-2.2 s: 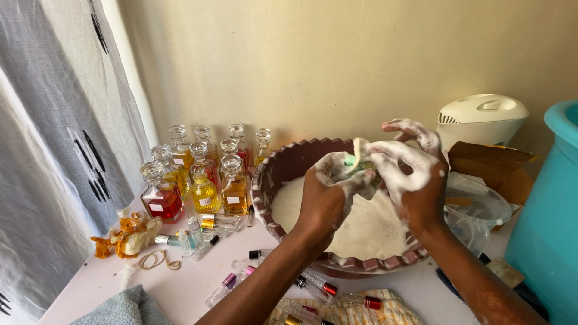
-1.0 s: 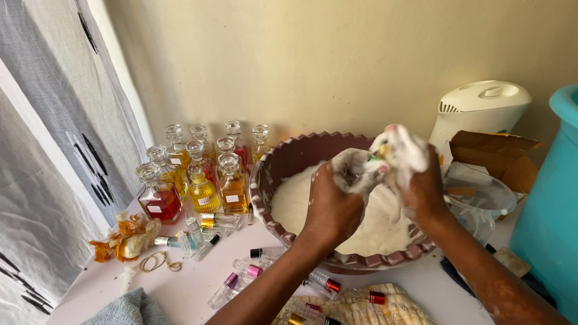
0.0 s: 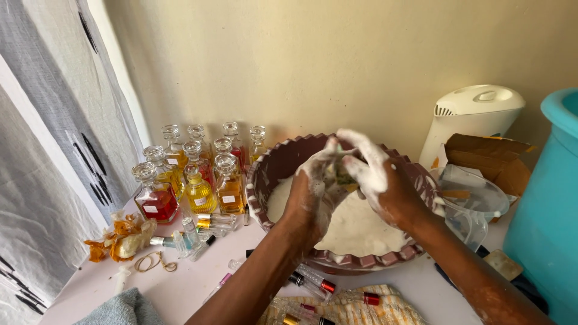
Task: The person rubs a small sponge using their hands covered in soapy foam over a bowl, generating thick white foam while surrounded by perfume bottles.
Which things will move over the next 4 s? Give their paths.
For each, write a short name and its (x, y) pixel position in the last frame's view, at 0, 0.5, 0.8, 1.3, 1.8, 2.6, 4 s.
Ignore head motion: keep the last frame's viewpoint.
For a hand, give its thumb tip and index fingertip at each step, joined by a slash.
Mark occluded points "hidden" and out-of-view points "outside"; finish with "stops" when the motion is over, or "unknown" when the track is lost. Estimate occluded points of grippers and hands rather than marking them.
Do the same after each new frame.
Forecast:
small yellow and green sponge: (344, 172) (348, 195) (346, 192) (345, 191) (344, 194) (336, 183) (326, 195)
small mint green cap: (354, 152) (355, 156) (360, 154) (414, 106) (466, 166) hidden hidden
left hand: (332, 139)/(344, 148) (348, 160)/(352, 165) (345, 155)/(356, 164) (342, 147)/(348, 161) (345, 157)/(350, 163) (336, 139)/(338, 152) (285, 247)/(296, 238)
right hand: (349, 161)/(350, 129) (362, 164)/(360, 153) (354, 160)/(353, 149) (414, 117)/(413, 105) (466, 159)/(465, 160) (329, 202)/(327, 181) (334, 197)/(335, 188)

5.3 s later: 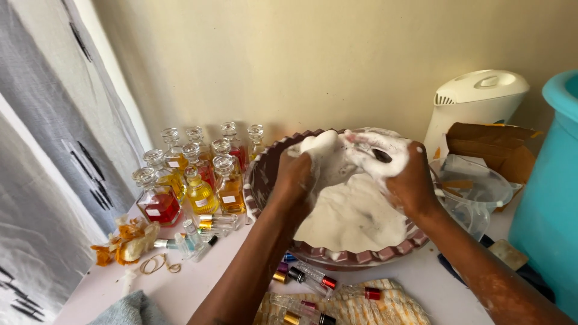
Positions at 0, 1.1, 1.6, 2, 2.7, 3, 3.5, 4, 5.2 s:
small yellow and green sponge: (348, 155) (340, 150) (348, 176) (346, 170) (347, 187) (342, 176) (354, 174) (340, 169) (349, 183)
left hand: (340, 139)/(334, 146) (321, 164)/(320, 169) (318, 177)/(318, 181) (315, 177)/(314, 180) (317, 176)/(314, 179) (316, 179)/(317, 176) (313, 175)/(310, 177) (301, 167)/(299, 170) (310, 174)/(306, 184)
right hand: (347, 156)/(348, 136) (348, 165)/(343, 145) (372, 190)/(373, 171) (369, 188)/(371, 163) (355, 188)/(351, 169) (349, 177)/(349, 174) (360, 154)/(365, 163) (341, 166)/(339, 146) (345, 184)/(350, 163)

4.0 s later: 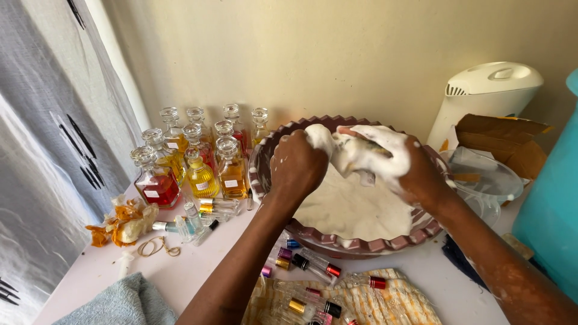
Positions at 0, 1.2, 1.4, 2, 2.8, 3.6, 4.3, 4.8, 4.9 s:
small yellow and green sponge: (354, 153) (360, 170) (349, 153) (337, 153) (361, 136) (361, 146) (356, 136) (360, 168) (359, 165)
left hand: (313, 150)/(309, 154) (322, 158)/(318, 168) (321, 165)/(322, 162) (316, 159)/(313, 154) (336, 165)/(330, 170) (332, 157)/(326, 151) (329, 153)/(325, 151) (325, 159)/(326, 156) (324, 159)/(325, 155)
right hand: (356, 151)/(354, 130) (356, 170)/(361, 149) (360, 164)/(356, 145) (349, 166)/(351, 154) (391, 154)/(387, 144) (362, 158)/(367, 146) (364, 141)/(363, 140) (363, 169)/(364, 159) (369, 168)/(369, 159)

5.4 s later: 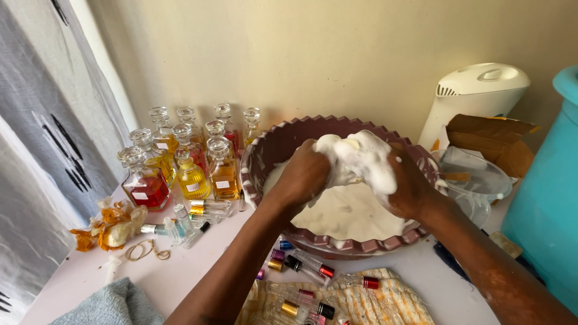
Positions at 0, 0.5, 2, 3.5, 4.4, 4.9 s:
small yellow and green sponge: (349, 152) (354, 162) (382, 133) (354, 161) (345, 170) (373, 141)
left hand: (321, 160)/(323, 156) (319, 166)/(320, 159) (343, 142)/(350, 139) (309, 165)/(314, 157) (315, 159)/(310, 165) (314, 157)/(313, 154)
right hand: (359, 169)/(355, 165) (356, 154)/(354, 162) (365, 134)/(367, 112) (357, 145)/(352, 134) (343, 155)/(344, 150) (378, 127)/(377, 128)

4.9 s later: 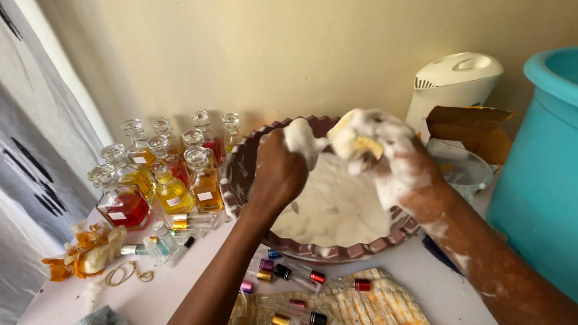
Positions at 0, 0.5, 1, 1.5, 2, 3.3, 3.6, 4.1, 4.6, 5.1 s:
small yellow and green sponge: (357, 140) (315, 142) (342, 164) (381, 174) (350, 156) (334, 141) (333, 148) (360, 133) (342, 168) (319, 149)
small foam-covered bottle: (320, 144) (322, 147) (324, 150) (326, 154) (321, 152) hidden hidden (334, 155) hidden hidden
left hand: (299, 159)/(298, 156) (306, 154)/(308, 154) (301, 157)/(300, 150) (329, 165)/(321, 148) (313, 148)/(314, 139) (328, 146)/(341, 135) (321, 153)/(334, 140) (328, 160)/(323, 157) (310, 156)/(302, 153) (305, 155)/(300, 160)
right hand: (360, 126)/(359, 127) (335, 163)/(330, 148) (338, 147)/(337, 149) (374, 158)/(355, 158) (351, 142)/(357, 132) (339, 149)/(341, 131) (333, 148)/(340, 141) (371, 110)/(380, 99) (332, 145)/(351, 133) (323, 146)/(326, 144)

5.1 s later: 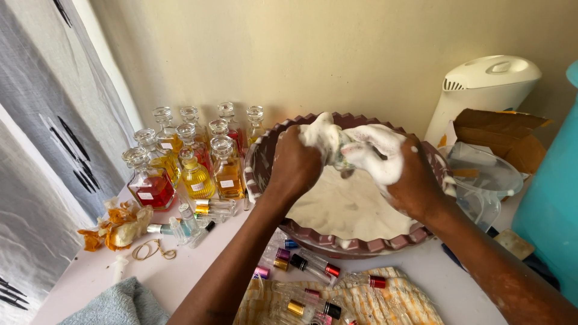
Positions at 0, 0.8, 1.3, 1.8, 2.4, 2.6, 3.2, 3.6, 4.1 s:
small yellow and green sponge: (336, 147) (353, 169) (362, 154) (359, 175) (345, 177) (348, 178) (356, 169) (362, 181) (362, 173)
left hand: (322, 152)/(316, 158) (321, 160)/(320, 169) (318, 160)/(312, 170) (321, 166)/(317, 174) (320, 158)/(323, 162) (321, 162)/(328, 174) (310, 175)/(309, 164) (326, 172)/(332, 181) (324, 179)/(318, 177)
right hand: (341, 144)/(344, 142) (349, 147)/(350, 163) (367, 144)/(360, 157) (374, 166)/(384, 147) (347, 164)/(353, 162) (349, 166)/(353, 164) (350, 170)/(339, 149) (357, 158)/(352, 165) (352, 150)/(348, 161)

